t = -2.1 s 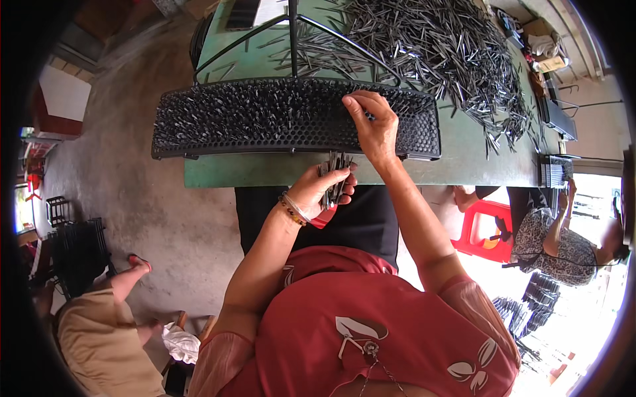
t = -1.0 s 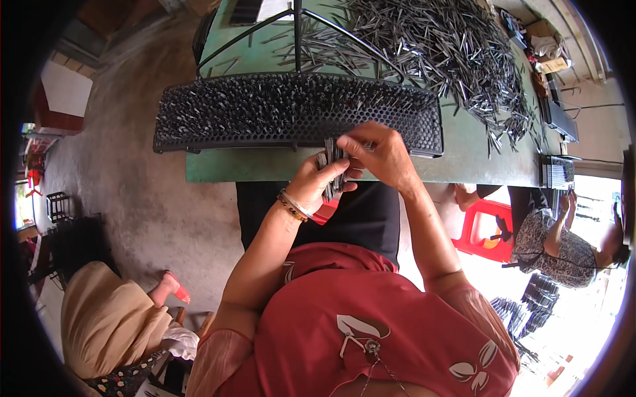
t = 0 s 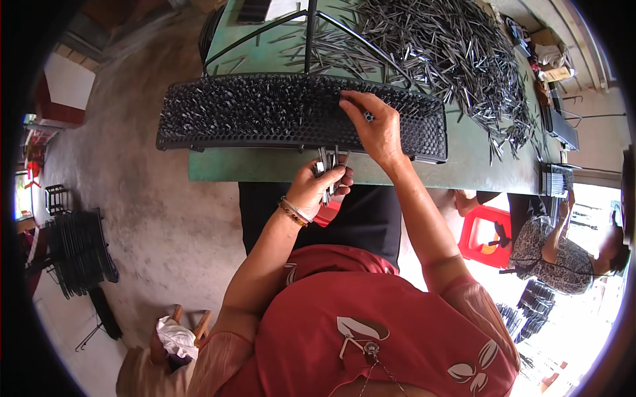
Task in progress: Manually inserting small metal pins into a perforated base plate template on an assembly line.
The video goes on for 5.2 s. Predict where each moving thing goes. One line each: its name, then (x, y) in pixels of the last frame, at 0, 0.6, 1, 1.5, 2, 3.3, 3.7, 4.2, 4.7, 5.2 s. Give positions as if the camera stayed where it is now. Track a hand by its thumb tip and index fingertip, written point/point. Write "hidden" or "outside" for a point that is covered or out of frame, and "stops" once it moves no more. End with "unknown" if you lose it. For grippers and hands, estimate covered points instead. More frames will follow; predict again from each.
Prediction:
bundle of metal pins: (327, 173) (327, 173) (321, 168) (322, 174) (322, 172) (313, 170) (311, 168) (320, 174) stops
left hand: (340, 169)/(343, 162) (339, 167)/(342, 162) (336, 163)/(339, 155) (332, 168)/(339, 163) (334, 166)/(340, 160) (326, 160)/(327, 159) (323, 156)/(326, 154) (330, 166)/(339, 164) stops
right hand: (346, 105)/(347, 93) (338, 122)/(331, 108) (340, 148)/(340, 144) (325, 107)/(327, 94) (322, 109)/(323, 96) (328, 143)/(325, 131) (334, 131)/(333, 121) (326, 114)/(325, 105) (326, 115)/(326, 108) (322, 121)/(320, 107)

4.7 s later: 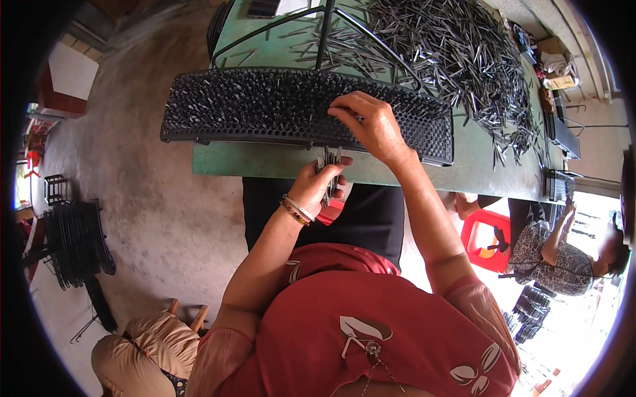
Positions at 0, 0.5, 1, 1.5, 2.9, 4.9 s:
bundle of metal pins: (330, 173) (330, 174) (326, 173) (317, 172) (318, 173) (312, 175)
left hand: (340, 164)/(348, 161) (340, 166)/(349, 162) (337, 161)/(345, 164) (327, 162)/(337, 159) (327, 162)/(338, 158) (323, 163)/(333, 160)
right hand: (338, 113)/(338, 106) (333, 118)/(331, 104) (336, 150)/(337, 148) (330, 105)/(329, 99) (334, 126)/(336, 111) (322, 120)/(324, 110)

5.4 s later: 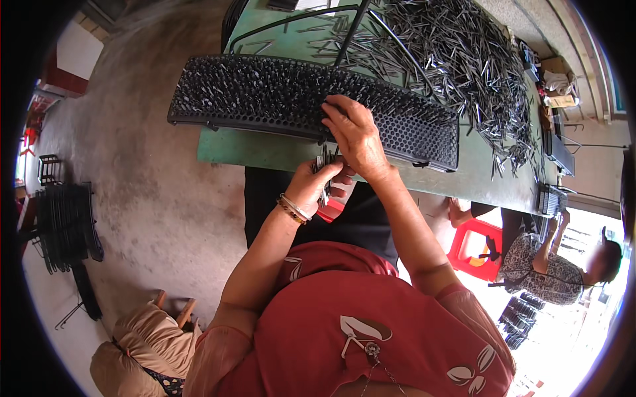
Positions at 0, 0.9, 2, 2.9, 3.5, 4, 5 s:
bundle of metal pins: (325, 172) (317, 177) (317, 176) (340, 169) (344, 167) hidden hidden
left hand: (339, 163)/(347, 161) (328, 170)/(338, 165) (329, 158)/(341, 155) (357, 163)/(356, 165) (362, 162)/(364, 165) unknown
right hand: (330, 124)/(327, 108) (328, 109)/(331, 95) (354, 108)/(347, 109) (376, 143)/(368, 138) (399, 108)/(396, 99) (392, 113)/(391, 99) (392, 107)/(390, 96)

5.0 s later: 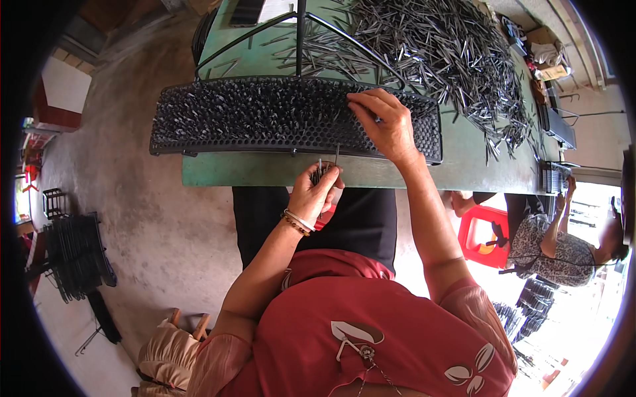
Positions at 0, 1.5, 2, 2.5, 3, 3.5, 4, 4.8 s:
right hand: (358, 107)/(353, 96) (357, 188)/(344, 173) (363, 148)/(360, 143) (359, 150)/(356, 145) (357, 151)/(353, 147) (367, 132)/(366, 124) (352, 120)/(350, 109) (353, 141)/(348, 130)

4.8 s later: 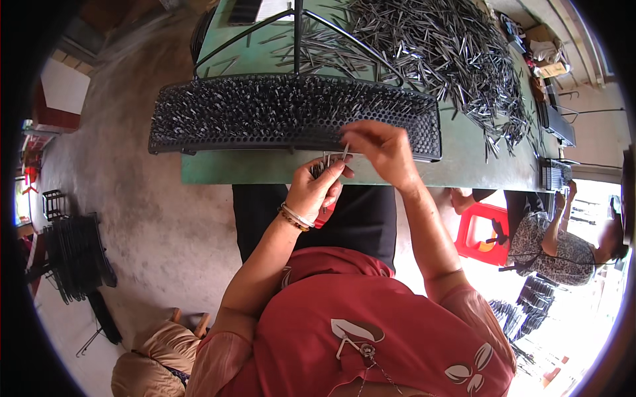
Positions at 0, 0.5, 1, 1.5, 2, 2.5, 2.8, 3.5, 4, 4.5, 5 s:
bundle of metal pins: (320, 173) (325, 185) (325, 186) (325, 187) (315, 182) (319, 185) (322, 185) (318, 187) (318, 187) (314, 185) (308, 194)
left hand: (341, 163)/(350, 162) (339, 172)/(350, 170) (336, 169)/(351, 169) (337, 173)/(349, 175) (327, 166)/(341, 165) (334, 171)/(347, 171) (337, 172)/(350, 172) (333, 171)/(347, 168) (332, 171)/(346, 169) (329, 173)/(341, 170) (315, 179)/(327, 175)
right hand: (353, 137)/(348, 127) (363, 102)/(362, 91) (356, 112)/(355, 98) (342, 163)/(339, 162) (337, 112)/(340, 98) (332, 120)/(331, 106) (334, 118)/(334, 106) (336, 119)/(336, 113) (321, 111)/(322, 101) (318, 120)/(317, 103) (316, 123)/(315, 107)

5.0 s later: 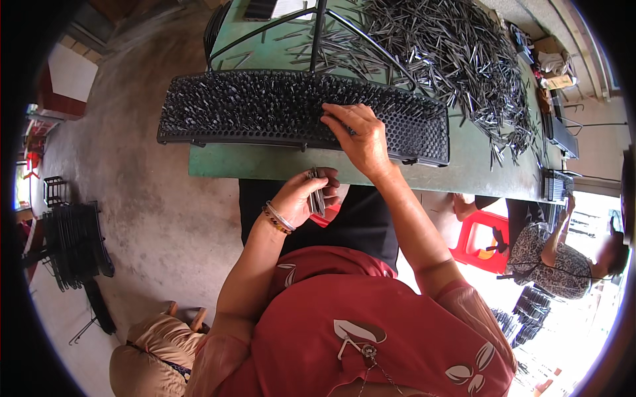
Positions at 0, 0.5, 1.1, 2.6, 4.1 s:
bundle of metal pins: (316, 193) (320, 188) (331, 191) (330, 186) (319, 187)
left hand: (324, 178)/(336, 175) (329, 183)/(341, 168) (343, 187)/(356, 176) (339, 177)/(352, 169) (324, 167)/(336, 167)
right hand: (328, 122)/(328, 106) (332, 122)/(331, 109) (342, 170)/(341, 165) (348, 123)/(347, 111) (334, 119)/(335, 110)

